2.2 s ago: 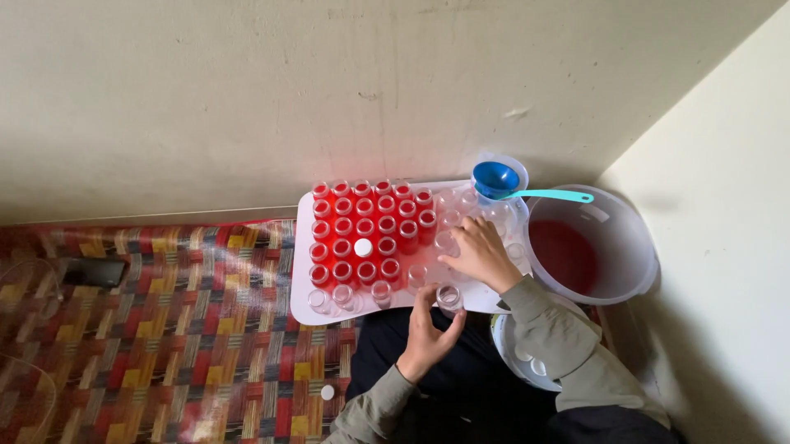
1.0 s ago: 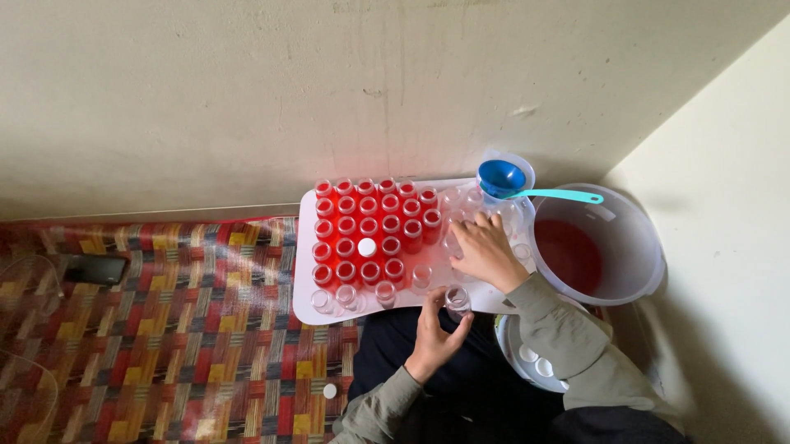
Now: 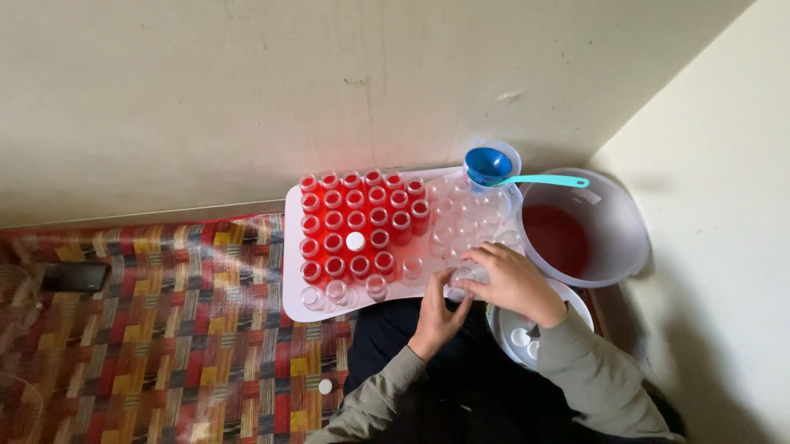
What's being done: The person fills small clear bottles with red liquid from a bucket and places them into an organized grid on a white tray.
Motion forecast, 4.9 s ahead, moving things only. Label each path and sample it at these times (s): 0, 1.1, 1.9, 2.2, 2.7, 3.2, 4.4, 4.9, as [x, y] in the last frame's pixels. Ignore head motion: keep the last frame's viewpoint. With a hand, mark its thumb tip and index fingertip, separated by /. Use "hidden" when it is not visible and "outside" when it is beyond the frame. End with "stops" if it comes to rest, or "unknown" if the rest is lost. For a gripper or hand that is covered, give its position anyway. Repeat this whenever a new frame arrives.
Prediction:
small clear bottle: [380, 241] [380, 241] [380, 241] [380, 241] [380, 241] hidden [379, 221] [376, 224]
left hand: [471, 295]/[454, 269] [445, 311]/[435, 279] [362, 255]/[350, 238] [365, 253]/[354, 237] [356, 252]/[346, 234] [370, 253]/[361, 233] [389, 242]/[366, 212] [385, 243]/[362, 212]
right hand: [462, 284]/[462, 262] [468, 276]/[476, 254] [391, 244]/[381, 233] [402, 246]/[380, 234] [404, 245]/[384, 232] [396, 243]/[385, 222] [402, 231]/[404, 214] [404, 235]/[401, 214]

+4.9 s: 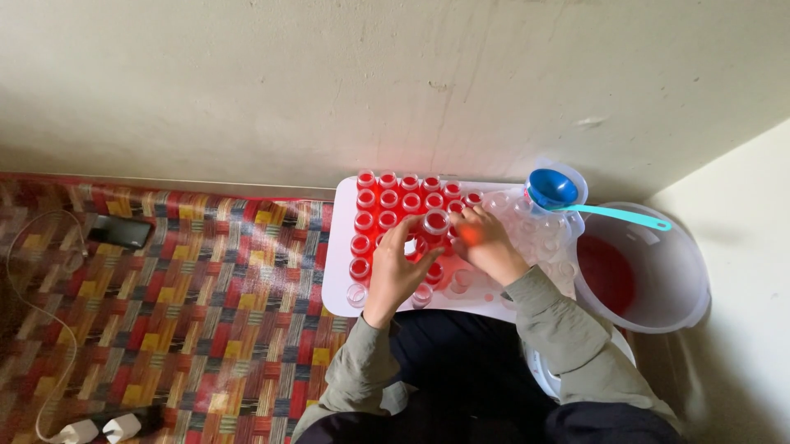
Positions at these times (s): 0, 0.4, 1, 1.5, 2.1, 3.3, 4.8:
small clear bottle: [433, 229] [434, 229] [451, 231] [545, 260] [632, 291] [605, 292] [600, 294]
small clear bottle: [458, 234] [459, 231] [493, 230] [615, 270] [676, 300] [654, 299] [651, 278]
left hand: [445, 251]/[426, 217] [446, 253]/[427, 219] [468, 258]/[445, 221] [567, 291]/[551, 246] [654, 321]/[642, 277] [625, 315]/[615, 280] [618, 314]/[602, 281]
right hand: [452, 243]/[451, 222] [453, 246]/[456, 230] [507, 232]/[511, 210] [627, 277]/[635, 243] [667, 301]/[683, 285] [632, 302]/[659, 283] [654, 294]/[649, 268]

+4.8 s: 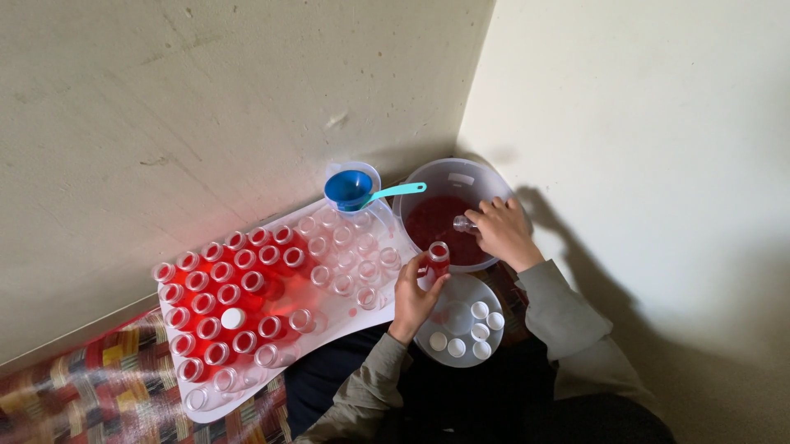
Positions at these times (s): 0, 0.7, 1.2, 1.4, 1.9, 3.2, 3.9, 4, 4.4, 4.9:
small clear bottle: [438, 260] [442, 267] [399, 312] [377, 323] [375, 326] [468, 235] [468, 229] [467, 227] [463, 226] [460, 231]
small clear bottle: [470, 224] [479, 234] [420, 283] [402, 292] [392, 287] stops
left hand: [450, 275]/[427, 252] [453, 283]/[432, 258] [416, 326]/[388, 298] [396, 336]/[368, 311] [393, 336]/[364, 314] [458, 301]/[448, 273] [459, 297]/[446, 264] [458, 297]/[446, 263] [460, 297]/[445, 264] [460, 312]/[441, 272]
right hand: [481, 235]/[468, 215] [469, 245]/[480, 227] [410, 300]/[415, 266] [395, 306]/[404, 279] [393, 303]/[408, 277] [466, 248]/[472, 226] [478, 238]/[474, 222] [480, 237]/[473, 221] [479, 232]/[468, 222] [453, 248]/[465, 223]

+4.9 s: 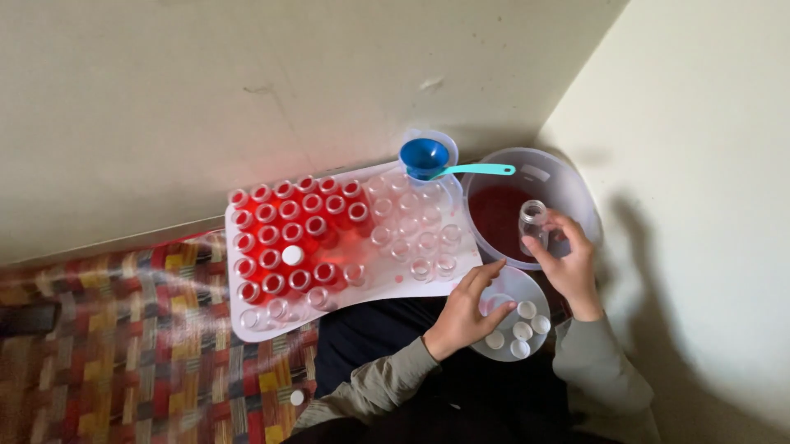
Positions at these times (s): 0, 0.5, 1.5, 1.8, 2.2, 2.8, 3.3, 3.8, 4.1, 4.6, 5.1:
small clear bottle: [533, 223] [412, 275] [380, 274] [377, 268] [374, 260] [357, 239] stops
small clear bottle: [360, 217] [360, 217] [360, 217] [360, 217] [360, 217] [360, 217] [360, 217] [360, 217] [360, 217] [362, 208] [337, 206]
left hand: [516, 304]/[506, 259] [406, 298]/[383, 272] [387, 293]/[361, 268] [366, 290]/[348, 261] [365, 282]/[350, 256] [368, 279]/[353, 251] [376, 274]/[362, 254] [381, 272]/[366, 251] [383, 272]/[367, 250] [361, 264]/[342, 244] [353, 251]/[321, 218]
right hand: [521, 240]/[541, 216] [406, 296]/[411, 258] [381, 282]/[372, 260] [375, 273]/[370, 255] [373, 266]/[370, 247] [359, 246]/[355, 229] [360, 235]/[354, 214] [380, 232]/[375, 216] [367, 222]/[361, 209] [364, 219]/[352, 205] [345, 212]/[332, 190]

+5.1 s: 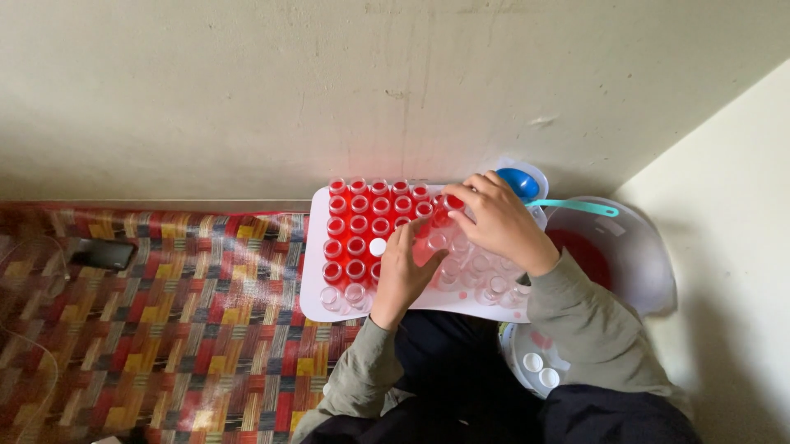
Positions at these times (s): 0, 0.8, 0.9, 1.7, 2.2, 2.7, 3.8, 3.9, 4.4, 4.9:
small clear bottle: [446, 210] [424, 257] [424, 257] [439, 266] [535, 312] [580, 337] [576, 315] [576, 315] [586, 314] [591, 297]
small clear bottle: [439, 203] [436, 204] [436, 205] [473, 196] [628, 285] [650, 288] [613, 261] [613, 260] [633, 247] [641, 275]
left hand: [450, 253]/[428, 218] [437, 270]/[419, 239] [438, 270]/[420, 238] [453, 282]/[435, 246] [550, 333]/[540, 290] [594, 360]/[592, 319] [588, 333]/[583, 298] [589, 333]/[585, 298] [599, 332]/[589, 296] [604, 299]/[592, 285]
right hand: [451, 217]/[444, 194] [440, 203]/[434, 180] [437, 208]/[429, 184] [483, 196]/[483, 175] [646, 271]/[640, 261] [630, 268]/[628, 266] [594, 269]/[607, 259] [597, 271]/[615, 264] [615, 247]/[627, 240] [636, 248]/[639, 248]

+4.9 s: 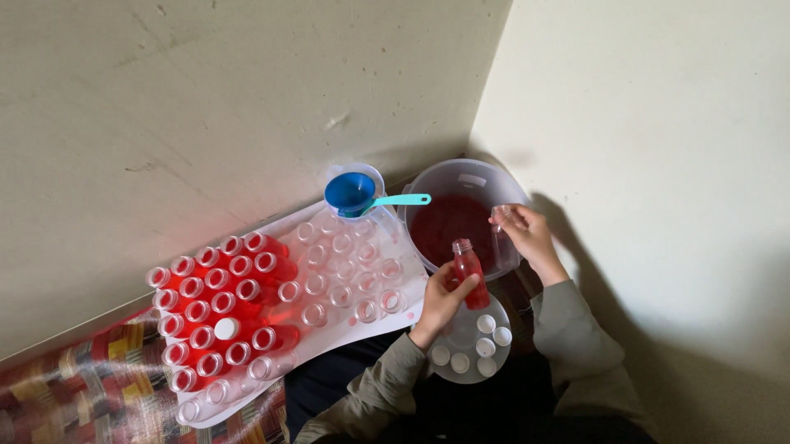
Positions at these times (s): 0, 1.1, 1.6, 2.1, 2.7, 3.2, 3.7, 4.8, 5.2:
small clear bottle: [470, 274] [468, 254] [470, 256] [458, 290] [200, 324] [257, 209] [306, 200] [291, 216] hidden
small clear bottle: [504, 234] [497, 226] [498, 227] [491, 238] [302, 251] [294, 199] [311, 200] [302, 212] hidden
left hand: [478, 275]/[468, 260] [454, 243]/[479, 249] [452, 243]/[481, 250] [477, 314]/[458, 273] [234, 340]/[185, 296] [272, 232]/[254, 198] [301, 221]/[298, 192] [289, 239]/[287, 199] [244, 245]/[245, 222]
right hand: [488, 211]/[495, 206] [500, 210]/[500, 204] [499, 209]/[501, 202] [489, 229]/[499, 212] [297, 257]/[297, 224] [289, 206]/[290, 189] [303, 210]/[312, 195] [292, 217]/[305, 198] [261, 262]/[265, 242]

